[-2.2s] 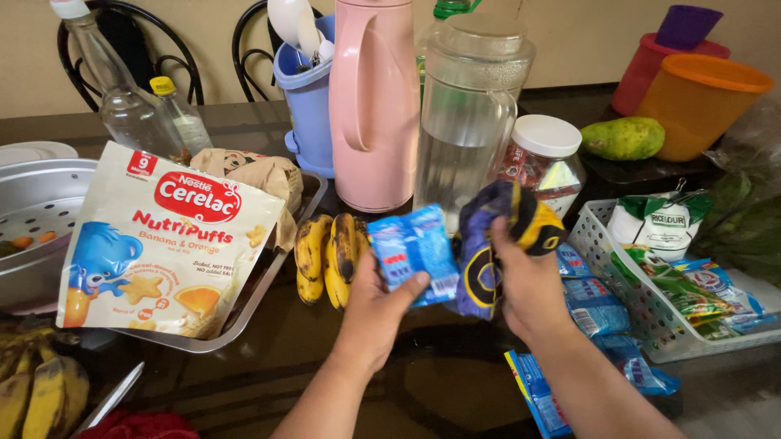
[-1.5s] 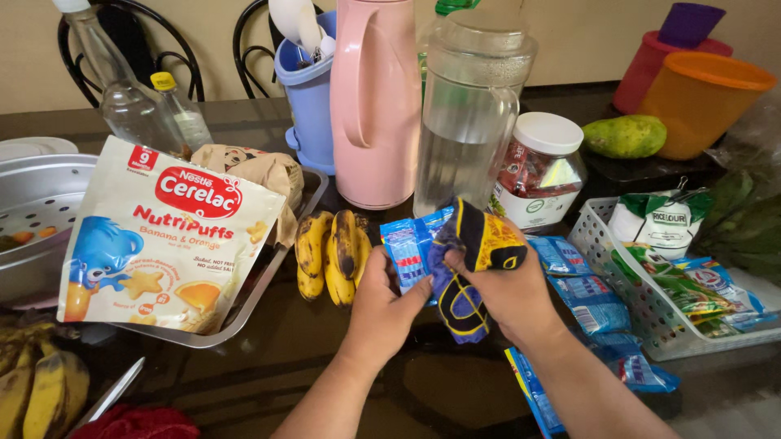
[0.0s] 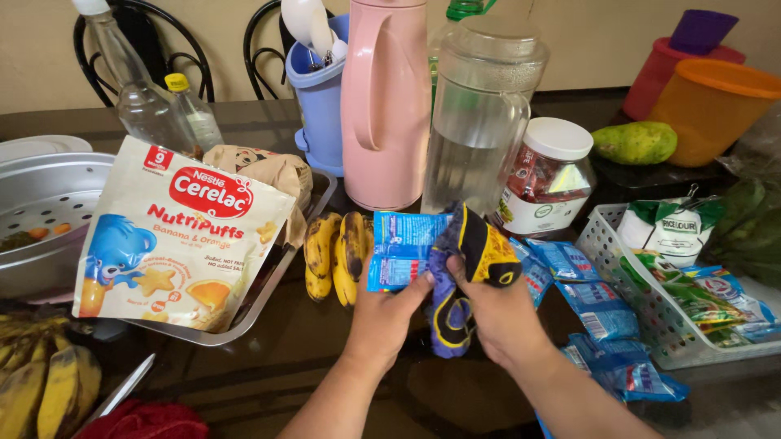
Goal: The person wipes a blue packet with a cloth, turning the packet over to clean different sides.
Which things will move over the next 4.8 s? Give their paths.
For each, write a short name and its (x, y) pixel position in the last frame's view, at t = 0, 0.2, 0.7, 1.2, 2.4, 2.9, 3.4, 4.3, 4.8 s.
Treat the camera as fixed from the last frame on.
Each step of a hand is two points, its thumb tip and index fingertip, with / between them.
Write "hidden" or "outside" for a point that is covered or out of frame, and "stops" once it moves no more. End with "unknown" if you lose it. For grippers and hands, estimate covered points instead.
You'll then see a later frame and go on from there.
blue packet: (409, 248) (404, 249) (402, 239) (420, 273) (415, 267) (445, 282) (419, 251) (416, 278) (404, 282)
purple, yellow and black cloth: (466, 273) (467, 272) (463, 273) (478, 271) (479, 263) (505, 245) (462, 268) (461, 273) (436, 271)
left hand: (429, 276)/(417, 254) (421, 270)/(419, 251) (401, 261)/(408, 246) (440, 285)/(430, 264) (432, 272)/(422, 256) (449, 298)/(452, 274) (430, 279)/(427, 258) (422, 268)/(433, 271) (379, 251)/(409, 226)
right hand: (449, 262)/(456, 234) (453, 258)/(456, 231) (447, 274)/(455, 235) (463, 264)/(468, 236) (465, 260)/(469, 230) (493, 237)/(504, 209) (447, 275)/(469, 234) (458, 270)/(455, 252) (431, 300)/(448, 237)

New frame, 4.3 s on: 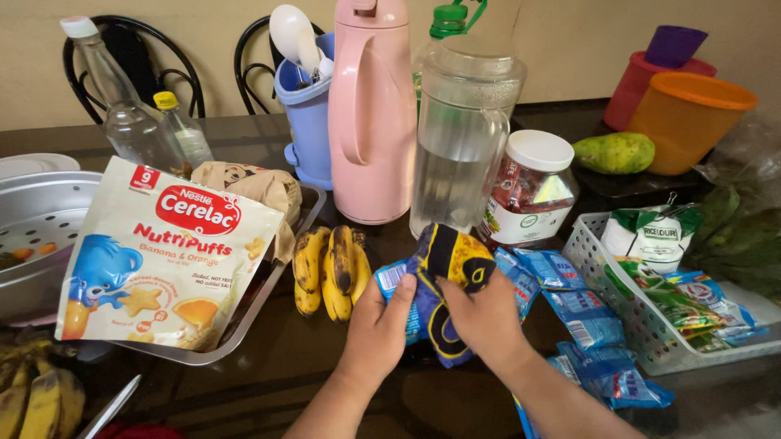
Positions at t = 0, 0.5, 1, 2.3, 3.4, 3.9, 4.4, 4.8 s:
blue packet: (403, 289) (391, 294) (381, 286) (390, 282) (411, 309) (398, 332) (395, 299) (396, 303)
purple, yellow and black cloth: (448, 283) (423, 281) (421, 286) (460, 303) (436, 283) (416, 294) (432, 287) (430, 292)
left hand: (408, 279)/(420, 282) (365, 264)/(396, 238) (346, 260)/(385, 234) (345, 258)/(376, 230) (382, 267)/(418, 246) (377, 268)/(409, 248) (364, 261)/(406, 242) (366, 260)/(410, 243)
right hand: (445, 280)/(442, 262) (419, 311)/(434, 248) (418, 318)/(421, 256) (447, 300)/(450, 264) (428, 299)/(435, 258) (406, 314)/(415, 277) (425, 308)/(430, 265) (422, 312)/(425, 268)

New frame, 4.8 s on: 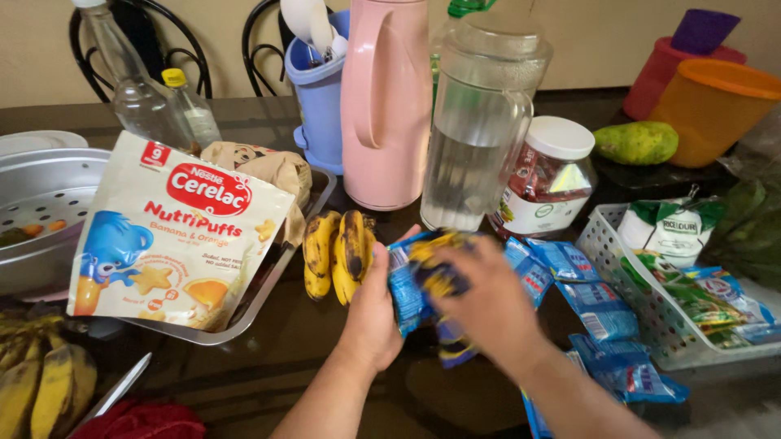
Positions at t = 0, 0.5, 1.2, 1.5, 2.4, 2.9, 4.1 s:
blue packet: (408, 289) (422, 291) (432, 243) (412, 275) (397, 264) (395, 264) (417, 283)
purple, yellow and black cloth: (443, 279) (458, 269) (414, 291) (470, 267) (447, 283) (444, 294) (467, 265)
left hand: (378, 244)/(423, 229) (392, 249)/(438, 236) (379, 249)/(419, 226) (362, 243)/(403, 221) (348, 240)/(388, 213) (345, 242)/(388, 215) (378, 247)/(418, 228)
right hand: (434, 299)/(438, 255) (443, 280)/(453, 235) (419, 304)/(426, 258) (452, 278)/(469, 237) (436, 307)/(436, 258) (445, 316)/(442, 271) (447, 270)/(475, 236)

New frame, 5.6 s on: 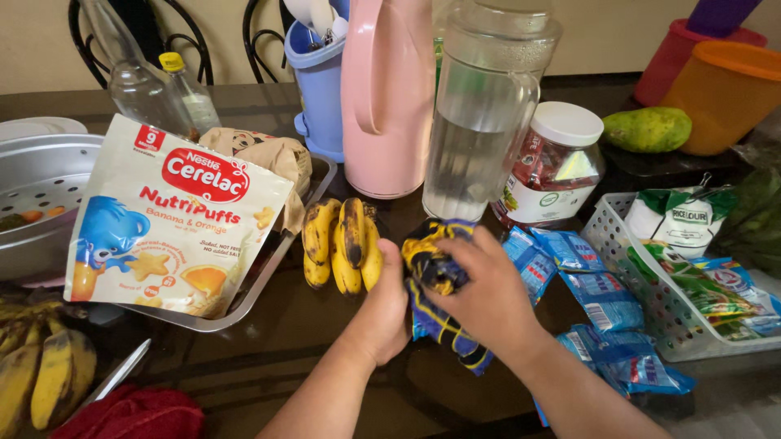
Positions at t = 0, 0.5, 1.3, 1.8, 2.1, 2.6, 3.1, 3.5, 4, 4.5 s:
blue packet: (420, 321) (424, 306) (404, 269) (415, 279) (409, 279) (415, 269) stops
purple, yellow and black cloth: (441, 280) (449, 272) (442, 275) (462, 277) (452, 271) (481, 260) (482, 273) (505, 240) (486, 250) (475, 262)
left hand: (385, 241)/(449, 248) (389, 243)/(453, 249) (376, 234)/(416, 212) (384, 235)/(425, 216) (382, 234)/(420, 215) (367, 231)/(406, 208) (363, 231)/(402, 209) (358, 232)/(399, 207) (364, 229)/(410, 210) (355, 230)/(404, 208)
right hand: (428, 285)/(441, 245) (430, 257)/(456, 228) (431, 276)/(455, 244) (442, 268)/(464, 237) (458, 272)/(458, 231) (510, 263)/(480, 222) (513, 225)/(481, 215) (521, 220)/(545, 210) (511, 232)/(496, 218) (482, 245)/(476, 213)

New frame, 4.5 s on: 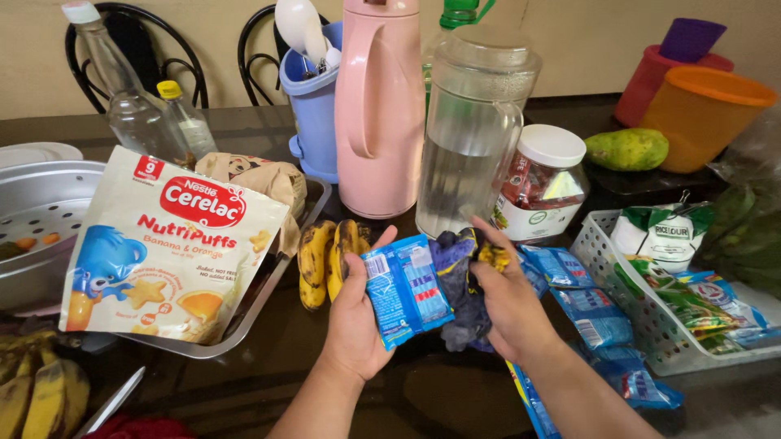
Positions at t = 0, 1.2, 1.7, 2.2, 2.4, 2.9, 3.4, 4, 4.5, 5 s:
blue packet: (406, 290) (418, 298) (420, 302) (417, 303) stops
purple, yellow and black cloth: (466, 280) (470, 251) (462, 255) (461, 257) (461, 257) (459, 257) (459, 258) (459, 257) (446, 267) (448, 264)
left hand: (349, 252)/(396, 229) (369, 254)/(412, 234) stops
right hand: (471, 263)/(465, 233) (451, 268)/(469, 232) (444, 271)/(465, 235) (442, 272)/(464, 235) (442, 271)/(464, 236) (443, 272)/(463, 237) (442, 273)/(463, 237) (442, 272)/(463, 238) (439, 275)/(458, 239) (435, 277)/(455, 240)

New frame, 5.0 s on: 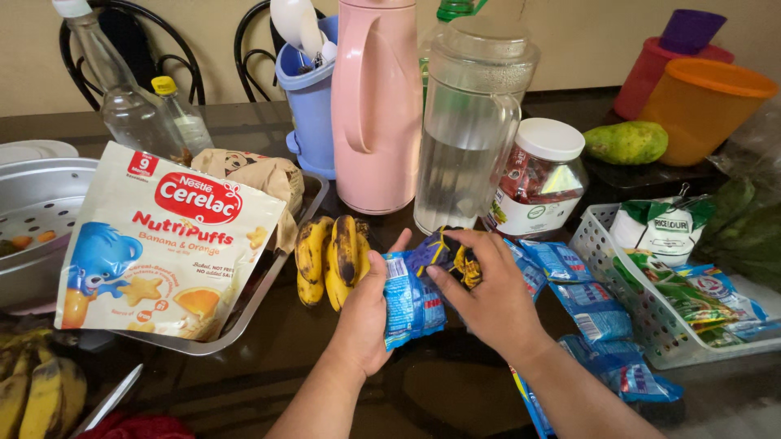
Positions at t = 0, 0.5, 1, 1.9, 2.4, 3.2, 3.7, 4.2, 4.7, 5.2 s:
purple, yellow and black cloth: (445, 259) (432, 268) (451, 283) (456, 283) (451, 282) (477, 253) (465, 251) (443, 267) stops
left hand: (370, 248)/(413, 231) (379, 250)/(413, 234) (415, 268)/(418, 236) (418, 267)/(426, 239) (415, 269)/(422, 240) (379, 252)/(412, 238) (373, 252)/(416, 239) (377, 252)/(421, 258) (375, 254)/(415, 247) (376, 254)/(417, 248)
right hand: (432, 272)/(452, 235) (421, 290)/(433, 245) (524, 284)/(532, 239) (423, 312)/(419, 261) (460, 329)/(454, 257) (468, 240)/(490, 204) (447, 252)/(476, 208) (424, 273)/(445, 224) stops

